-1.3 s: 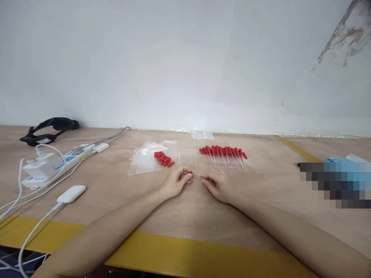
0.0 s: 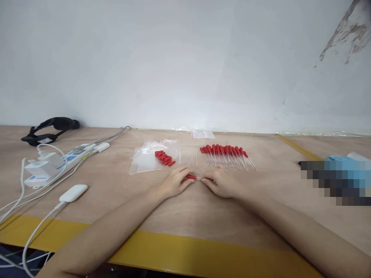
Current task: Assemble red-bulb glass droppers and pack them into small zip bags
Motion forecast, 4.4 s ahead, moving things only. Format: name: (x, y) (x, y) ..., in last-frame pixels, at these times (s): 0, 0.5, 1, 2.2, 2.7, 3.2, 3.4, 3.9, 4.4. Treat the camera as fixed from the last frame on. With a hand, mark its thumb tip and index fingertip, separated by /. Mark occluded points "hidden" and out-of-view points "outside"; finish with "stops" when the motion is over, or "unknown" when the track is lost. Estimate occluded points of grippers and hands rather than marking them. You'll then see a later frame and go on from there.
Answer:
clear glass dropper tube: (200, 179) (214, 158) hidden hidden hidden hidden hidden hidden hidden
red rubber bulb: (172, 164) (172, 164) (171, 163) (185, 175) (188, 174) (191, 181) (190, 180) (193, 176) (202, 151)
clear glass dropper tube: hidden hidden hidden (204, 170) (199, 176) (200, 180) (199, 180) (202, 177) (206, 158)
left hand: (193, 179)/(194, 174) (173, 165)/(174, 163) (171, 165)/(171, 163) (188, 175)/(190, 177) (192, 176)/(192, 177) (194, 181)/(194, 182) (195, 182)/(194, 181) (191, 177)/(192, 171) (171, 164)/(170, 160)
right hand: (204, 178)/(205, 185) (213, 152)/(216, 159) (210, 152)/(215, 158) (212, 173)/(207, 171) (205, 180)/(201, 179) (206, 180)/(200, 180) (204, 179)/(200, 182) (205, 177)/(203, 180) (207, 153)/(209, 159)

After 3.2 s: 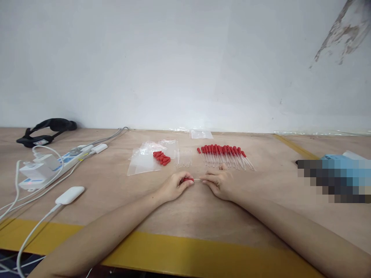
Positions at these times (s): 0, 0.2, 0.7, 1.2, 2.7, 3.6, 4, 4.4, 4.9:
red rubber bulb: (190, 181) (188, 180) (191, 177) (200, 151) hidden hidden hidden hidden hidden
clear glass dropper tube: (198, 180) (197, 180) (200, 177) (205, 158) hidden hidden hidden hidden hidden
red rubber bulb: hidden hidden hidden (166, 162) (182, 174) (186, 174) (187, 180) (187, 179) (202, 150)
clear glass dropper tube: hidden hidden hidden hidden (195, 151) (197, 177) (197, 180) (197, 179) (206, 157)
left hand: (193, 181)/(193, 182) (193, 182)/(193, 181) (190, 177)/(190, 171) (170, 164)/(168, 161) (181, 174)/(185, 172) (190, 175)/(190, 176) (192, 181)/(192, 182) (192, 181)/(193, 179) (183, 175)/(182, 176)
right hand: (205, 180)/(199, 180) (203, 179)/(199, 182) (204, 177)/(202, 180) (206, 153)/(208, 158) (197, 156)/(198, 157) (202, 181)/(201, 182) (204, 180)/(199, 182) (201, 178)/(198, 181) (206, 153)/(209, 159)

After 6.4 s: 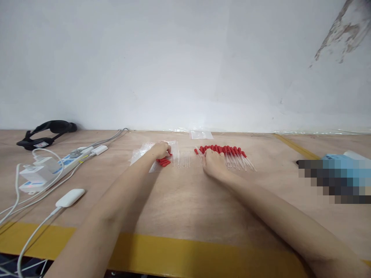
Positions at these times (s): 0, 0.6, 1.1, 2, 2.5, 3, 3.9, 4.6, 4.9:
red rubber bulb: (169, 154) (190, 175) (189, 177) (189, 183) (190, 175) (200, 151) hidden hidden hidden
clear glass dropper tube: (202, 155) (201, 174) (199, 178) (198, 183) (199, 178) hidden hidden hidden hidden
red rubber bulb: hidden hidden hidden hidden hidden hidden (165, 163) (172, 165) (180, 175)
clear glass dropper tube: hidden hidden hidden hidden hidden hidden hidden (202, 163) (205, 170)
left hand: (168, 154)/(169, 154) (192, 178)/(193, 176) (192, 178)/(192, 178) (194, 184)/(195, 184) (189, 178)/(189, 169) (179, 173)/(178, 168) (166, 165)/(164, 163) (171, 165)/(169, 167) (182, 176)/(182, 176)
right hand: (204, 156)/(205, 157) (209, 175)/(205, 175) (205, 180)/(202, 182) (203, 182)/(204, 188) (203, 176)/(204, 183) (200, 154)/(202, 157) (190, 160)/(192, 158) (205, 166)/(203, 165) (212, 174)/(208, 174)

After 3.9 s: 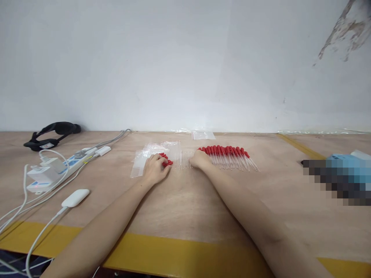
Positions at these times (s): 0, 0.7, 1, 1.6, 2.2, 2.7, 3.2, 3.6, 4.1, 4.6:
red rubber bulb: (168, 163) (175, 165) (183, 175) (192, 176) (192, 182) (192, 184) (204, 154) (203, 151) hidden hidden
clear glass dropper tube: hidden (205, 163) (207, 170) (202, 179) (202, 182) (202, 184) (211, 161) hidden hidden hidden
left hand: (169, 165)/(167, 164) (174, 166)/(172, 168) (185, 176)/(185, 177) (197, 178)/(195, 178) (197, 184)/(197, 184) (197, 186)/(198, 185) (175, 168)/(174, 164) (169, 165)/(170, 161) (167, 162)/(169, 163) (168, 161)/(171, 157)
right hand: (192, 161)/(194, 159) (208, 166)/(206, 165) (215, 174)/(211, 174) (207, 181)/(207, 183) (208, 183)/(206, 186) (205, 182)/(206, 189) (213, 163)/(212, 167) (208, 153)/(210, 158) (194, 157)/(197, 160) (195, 156)/(196, 157)

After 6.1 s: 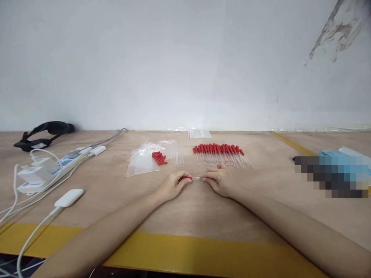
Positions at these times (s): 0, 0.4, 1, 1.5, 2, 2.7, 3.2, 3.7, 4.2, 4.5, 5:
red rubber bulb: (188, 178) (186, 180) (188, 177) (198, 148) hidden hidden hidden hidden hidden hidden hidden
red rubber bulb: hidden hidden hidden hidden (162, 161) (172, 166) (185, 174) (185, 174) (186, 180) (186, 180) (213, 150)
clear glass dropper tube: hidden hidden hidden hidden hidden (192, 153) (197, 175) (195, 177) (196, 180) (196, 181) (217, 156)
left hand: (190, 179)/(192, 180) (192, 182)/(192, 182) (187, 179)/(187, 171) (165, 165)/(165, 162) (164, 162)/(163, 163) (174, 168)/(176, 167) (188, 176)/(188, 174) (189, 176)/(188, 176) (192, 182)/(192, 181) (192, 183)/(192, 182) (167, 163)/(166, 158)
right hand: (205, 178)/(200, 179) (202, 179)/(200, 182) (202, 176)/(203, 183) (199, 150)/(202, 155) (188, 155)/(191, 158) (193, 156)/(193, 157) (205, 178)/(199, 177) (200, 182)/(199, 184) (200, 180)/(197, 182) (199, 180)/(199, 186) (215, 155)/(215, 160)

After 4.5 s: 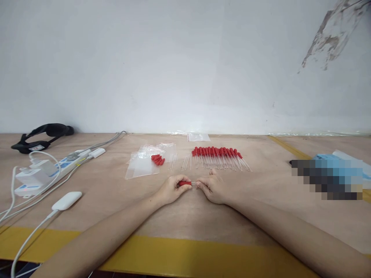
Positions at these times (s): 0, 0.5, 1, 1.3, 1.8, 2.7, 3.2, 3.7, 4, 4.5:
red rubber bulb: (185, 183) (212, 153) hidden hidden hidden hidden hidden hidden hidden hidden
clear glass dropper tube: (195, 184) (216, 159) hidden hidden hidden hidden hidden hidden hidden hidden
red rubber bulb: hidden hidden (160, 162) (161, 161) (164, 159) (186, 177) (188, 182) (188, 184) (188, 182) (190, 152)
clear glass dropper tube: hidden hidden hidden hidden hidden (197, 178) (196, 182) (197, 183) (196, 183) (196, 159)
left hand: (191, 186)/(191, 184) (166, 165)/(165, 161) (161, 164)/(161, 162) (161, 164)/(162, 162) (163, 161)/(164, 162) (190, 179)/(190, 179) (192, 183)/(192, 183) (192, 186)/(193, 185) (193, 184)/(194, 184) (166, 167)/(165, 163)
right hand: (198, 182)/(198, 189) (214, 158)/(214, 163) (221, 154)/(224, 155) (197, 158)/(198, 161) (191, 161)/(191, 162) (203, 179)/(200, 180) (203, 182)/(200, 184) (200, 182)/(198, 185) (198, 182)/(198, 187) (195, 157)/(198, 163)

